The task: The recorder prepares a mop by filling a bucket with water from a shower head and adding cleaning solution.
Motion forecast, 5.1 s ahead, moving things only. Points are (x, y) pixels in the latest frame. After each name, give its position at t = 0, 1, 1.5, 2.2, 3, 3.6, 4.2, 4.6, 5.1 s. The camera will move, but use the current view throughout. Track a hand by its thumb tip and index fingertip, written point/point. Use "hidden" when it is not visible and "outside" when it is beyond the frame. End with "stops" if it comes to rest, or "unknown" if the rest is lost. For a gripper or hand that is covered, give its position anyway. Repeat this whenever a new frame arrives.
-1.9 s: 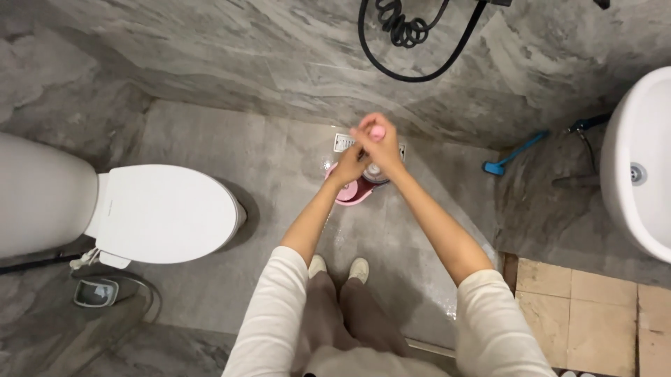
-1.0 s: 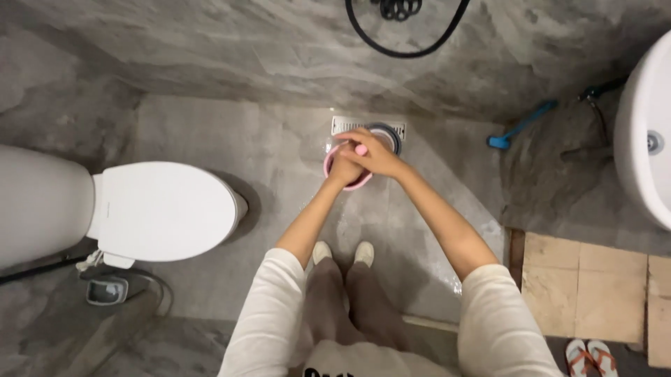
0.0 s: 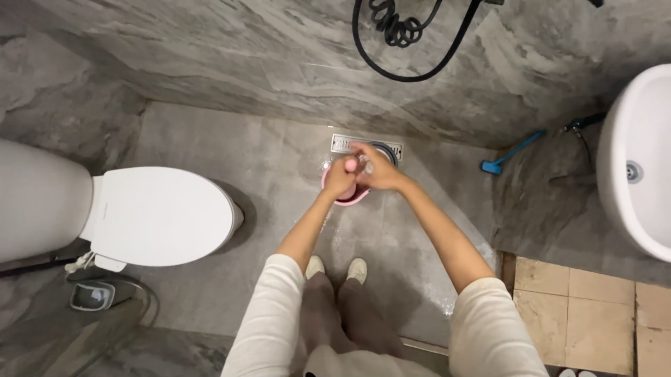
pink spin mop with steel handle: (349, 172) (301, 102) (197, 143) (250, 189) (282, 191) (264, 193) (266, 209) (271, 209) (264, 191)
left hand: (366, 171)/(363, 162) (345, 164)/(336, 135) (287, 126)/(285, 141) (374, 143)/(366, 115) (409, 128)/(397, 118) (408, 126)/(394, 107) (401, 136)/(386, 121) (402, 122)/(384, 114) (402, 124)/(386, 112)
right hand: (355, 176)/(352, 143) (302, 141)/(316, 128) (361, 152)/(369, 112) (378, 134)/(378, 100) (449, 91)/(426, 85) (449, 102)/(429, 99) (432, 100)/(410, 94) (434, 111)/(413, 100) (435, 88)/(406, 90)

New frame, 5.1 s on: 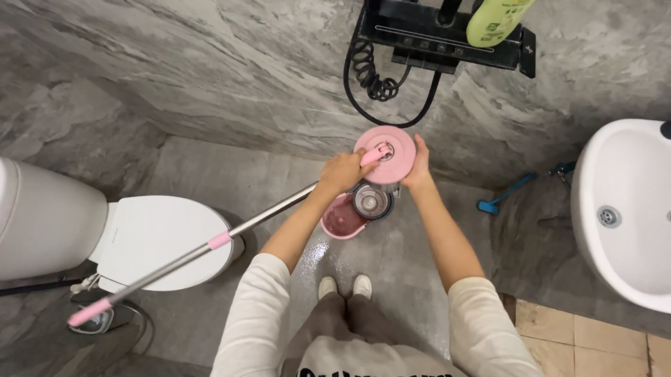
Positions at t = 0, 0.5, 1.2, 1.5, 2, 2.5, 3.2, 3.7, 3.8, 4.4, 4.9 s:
pink spin mop with steel handle: (252, 222) (265, 249) (250, 223) (256, 236) (243, 212) (255, 229) (243, 219) (253, 232) (257, 237) (244, 225) (250, 236)
right hand: (413, 135)/(388, 136) (414, 153)/(400, 139) (407, 135)/(384, 136) (409, 145)/(393, 136) (409, 140)/(389, 143) (405, 141)/(387, 137) (404, 135)/(390, 135) (407, 143)/(391, 135) (409, 144)/(393, 135) (402, 136)/(382, 138) (405, 145)/(388, 135)

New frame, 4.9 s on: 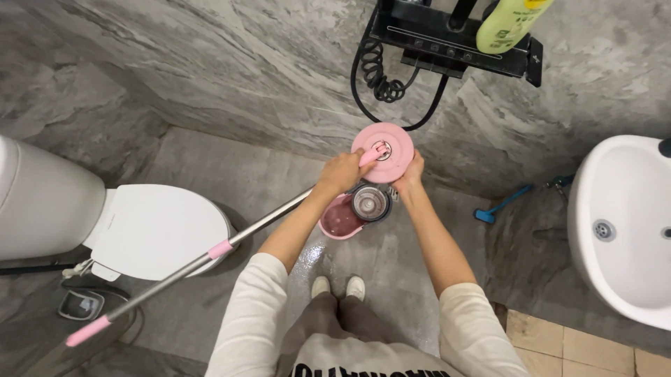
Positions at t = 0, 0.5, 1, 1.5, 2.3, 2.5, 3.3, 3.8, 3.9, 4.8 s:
pink spin mop with steel handle: (252, 229) (247, 218) (250, 227) (243, 211) (265, 243) (247, 220) (261, 240) (245, 206) (247, 211) (237, 204)
right hand: (411, 147)/(395, 137) (411, 135)/(392, 135) (408, 145)/(391, 137) (410, 142)/(391, 144) (411, 151)/(395, 141) (417, 153)/(400, 150) (413, 148)/(399, 135) (413, 135)/(393, 135) (411, 135)/(391, 133) (416, 134)/(392, 141)

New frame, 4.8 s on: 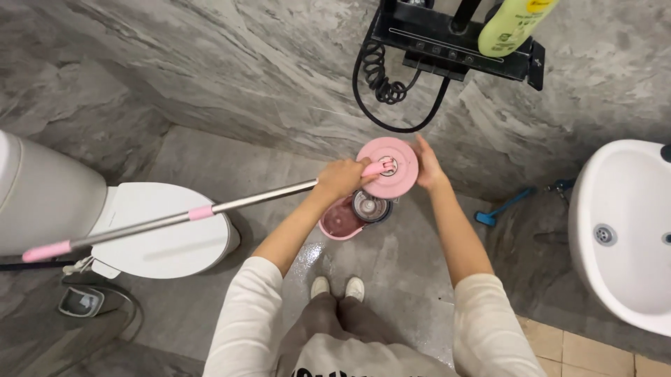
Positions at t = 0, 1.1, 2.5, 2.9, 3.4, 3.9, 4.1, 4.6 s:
pink spin mop with steel handle: (239, 203) (258, 177) (371, 207) (379, 217) (382, 177) (378, 224) (387, 231) (385, 237)
left hand: (376, 176)/(369, 161) (401, 188)/(398, 171) (528, 226)/(518, 210) (534, 233)/(523, 215) (525, 243)/(523, 223) (536, 229)/(525, 214) (546, 237)/(535, 221) (606, 339)/(592, 313)
right hand: (420, 135)/(395, 141) (448, 155)/(427, 157) (559, 215)/(542, 200) (564, 237)/(548, 218) (560, 215)/(530, 210) (569, 225)/(554, 206) (590, 244)/(564, 222) (600, 358)/(586, 344)

